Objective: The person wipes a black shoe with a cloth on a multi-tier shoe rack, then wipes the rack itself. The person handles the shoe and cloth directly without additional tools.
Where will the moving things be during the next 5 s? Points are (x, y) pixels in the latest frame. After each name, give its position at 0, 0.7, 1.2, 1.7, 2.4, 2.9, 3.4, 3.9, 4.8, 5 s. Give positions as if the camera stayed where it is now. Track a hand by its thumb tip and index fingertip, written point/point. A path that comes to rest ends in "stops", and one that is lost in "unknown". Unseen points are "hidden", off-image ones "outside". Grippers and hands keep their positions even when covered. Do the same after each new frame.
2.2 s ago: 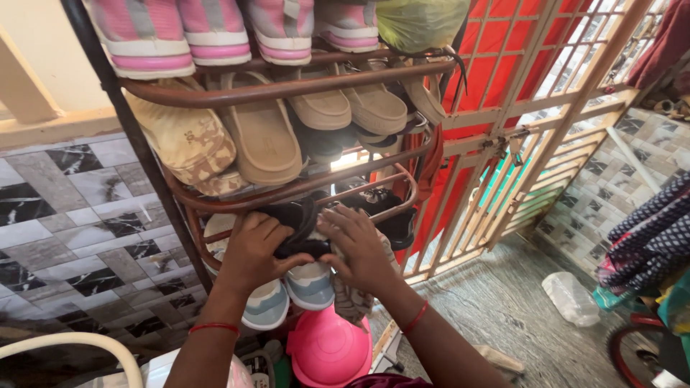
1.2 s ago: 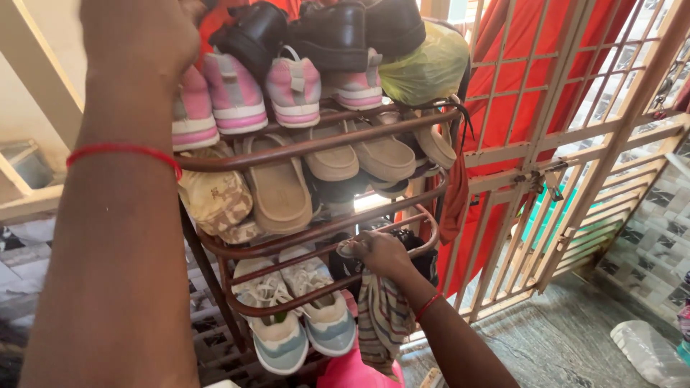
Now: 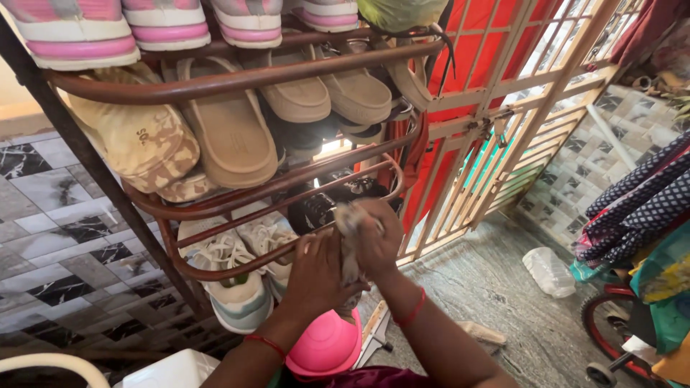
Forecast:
striped beige cloth: (349, 250) (357, 271) (388, 250) (357, 258) (365, 176) (292, 206) (327, 186) (341, 193) (373, 185) (371, 166)
left hand: (369, 289)/(347, 231) (345, 259)/(353, 238) (376, 278)/(350, 230) (354, 268)/(345, 231) (226, 216)/(200, 200) (204, 199)/(166, 167) (208, 205)/(169, 177) (210, 200)/(178, 174) (240, 231)/(220, 195) (242, 228)/(218, 195)
right hand: (364, 213)/(359, 203) (366, 282)/(363, 226) (407, 237)/(394, 225) (373, 255)/(374, 222) (375, 139)/(382, 120) (214, 190)/(210, 173) (309, 170)/(310, 165) (335, 166)/(339, 160) (353, 158)/(359, 152) (352, 156)/(358, 150)

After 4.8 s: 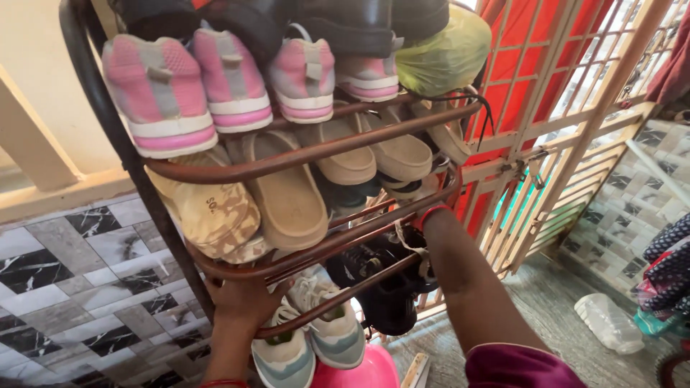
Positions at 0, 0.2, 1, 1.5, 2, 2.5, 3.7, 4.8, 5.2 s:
striped beige cloth: (415, 232) (412, 213) (439, 225) (440, 189) (436, 218) (367, 258) (348, 285) (164, 271) (182, 307)
left hand: (293, 283)/(274, 247) (295, 280)/(272, 248) (296, 276)/(267, 245) (294, 274)/(271, 244) (295, 275)/(270, 245) (287, 262)/(267, 255) (348, 313)/(345, 271) (209, 258)/(191, 252) (216, 296)/(207, 286)
right hand: (394, 206)/(399, 200) (393, 204)/(398, 198) (470, 247)/(467, 229) (454, 176)/(468, 162) (440, 208)/(449, 194) (374, 266)/(379, 236) (352, 260)/(342, 248) (333, 253)/(342, 236) (333, 253)/(341, 237)

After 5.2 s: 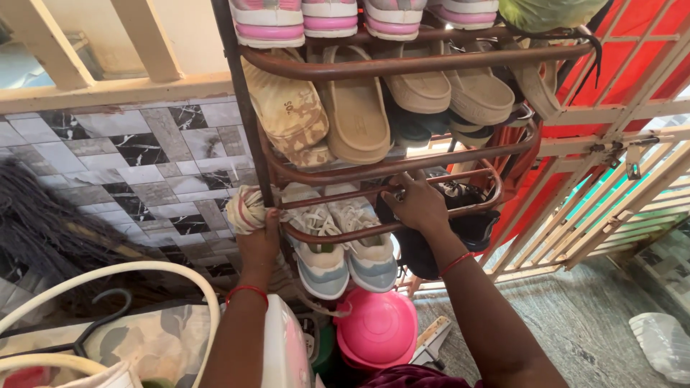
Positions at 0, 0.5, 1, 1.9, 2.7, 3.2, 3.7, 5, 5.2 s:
striped beige cloth: (247, 211) (251, 223) (264, 219) (372, 216) (256, 166) (245, 128) (255, 176) (304, 197) (297, 207)
left hand: (275, 209)/(269, 200) (196, 240)/(241, 195) (213, 212)/(214, 181) (378, 230)/(380, 209) (269, 181)/(263, 173) (272, 185)/(276, 190) (270, 181)/(241, 169) (276, 202)/(257, 174) (277, 202)/(257, 175)
right hand: (384, 196)/(395, 183) (356, 269)/(354, 234) (422, 261)/(410, 247) (367, 264)/(369, 221) (268, 165)/(269, 157) (275, 161)/(274, 151) (290, 164)/(289, 150) (308, 171)/(305, 148) (275, 171)/(269, 147)

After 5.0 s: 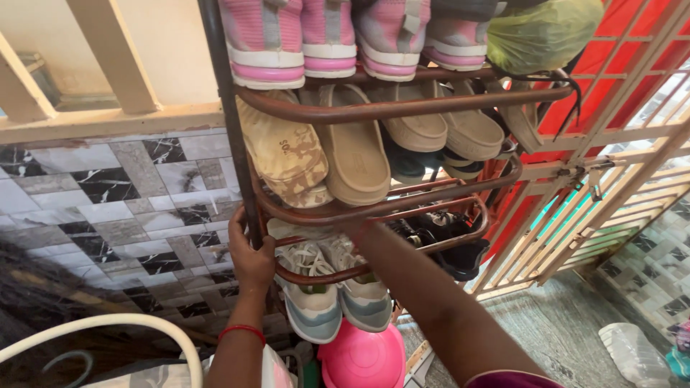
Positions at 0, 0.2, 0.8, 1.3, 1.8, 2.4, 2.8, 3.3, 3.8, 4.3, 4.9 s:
striped beige cloth: (296, 228) (289, 240) (450, 182) (436, 182) (372, 206) (280, 240) (380, 235) (449, 219) (303, 263) (358, 237) (415, 228)
left hand: (269, 237)/(247, 208) (270, 237)/(248, 210) (275, 231)/(242, 211) (270, 235)/(247, 215) (275, 232)/(246, 217) (273, 235)/(243, 215) (274, 236)/(243, 217) (269, 236)/(248, 216) (275, 231)/(248, 218) (267, 238)/(257, 222) (268, 236)/(268, 232)
right hand: (300, 201)/(297, 177) (266, 202)/(259, 177) (375, 187)/(372, 160) (414, 168)/(419, 138) (283, 227)/(270, 191) (294, 257)/(272, 213) (405, 236)/(391, 219) (446, 210)/(443, 201) (293, 249)/(293, 239) (365, 237)/(359, 225) (414, 224)/(417, 209)

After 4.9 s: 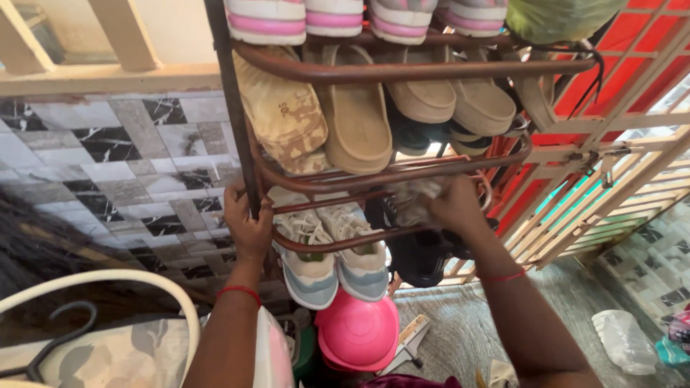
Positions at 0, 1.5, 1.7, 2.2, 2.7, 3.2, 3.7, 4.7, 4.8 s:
striped beige cloth: (414, 203) (482, 187) (477, 157) (474, 156) (471, 154) (468, 153) (474, 189) (503, 181) (494, 190)
left hand: (265, 202)/(265, 197) (372, 227)/(346, 188) (373, 225)/(349, 180) (377, 220)/(354, 178) (377, 229)/(356, 187) (375, 228)/(353, 182) (375, 226)/(352, 189) stops
right hand: (414, 199)/(417, 183) (477, 181)/(481, 172) (461, 162)/(468, 156) (442, 110)/(453, 107) (478, 117)/(488, 115) (471, 141)/(477, 137) (482, 189)/(484, 185) (511, 171)/(516, 167) (502, 185)/(505, 180)

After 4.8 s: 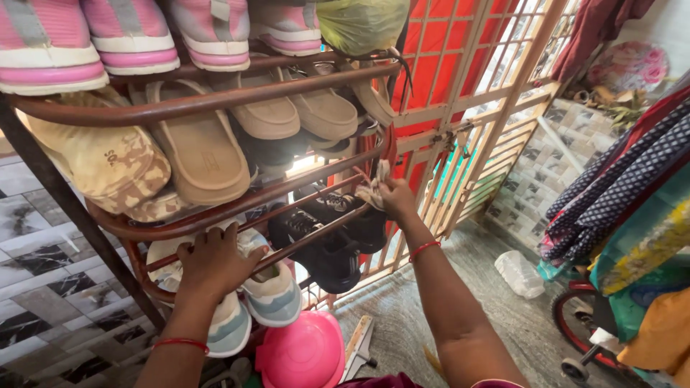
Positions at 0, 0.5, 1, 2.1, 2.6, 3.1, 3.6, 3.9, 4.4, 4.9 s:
striped beige cloth: (374, 188) (372, 187) (261, 294) (262, 274) (125, 297) (165, 252) (194, 263) (211, 269) (281, 209) (330, 167)
left hand: (264, 252)/(234, 226) (266, 255)/(236, 225) (247, 232)/(217, 218) (220, 232)/(210, 227) outside/(57, 220) (84, 227)/(76, 210) (84, 229)/(71, 222) (151, 248)/(145, 251) (192, 245)/(185, 249) (214, 245)/(194, 208)
right hand: (378, 182)/(380, 177) (368, 197)/(370, 190) (258, 277)/(257, 261) (259, 247)/(250, 249) (119, 301)/(120, 253) (170, 247)/(142, 228) (143, 255)/(109, 232) (234, 268)/(204, 262) (212, 229)/(197, 209) (313, 171)/(312, 157)

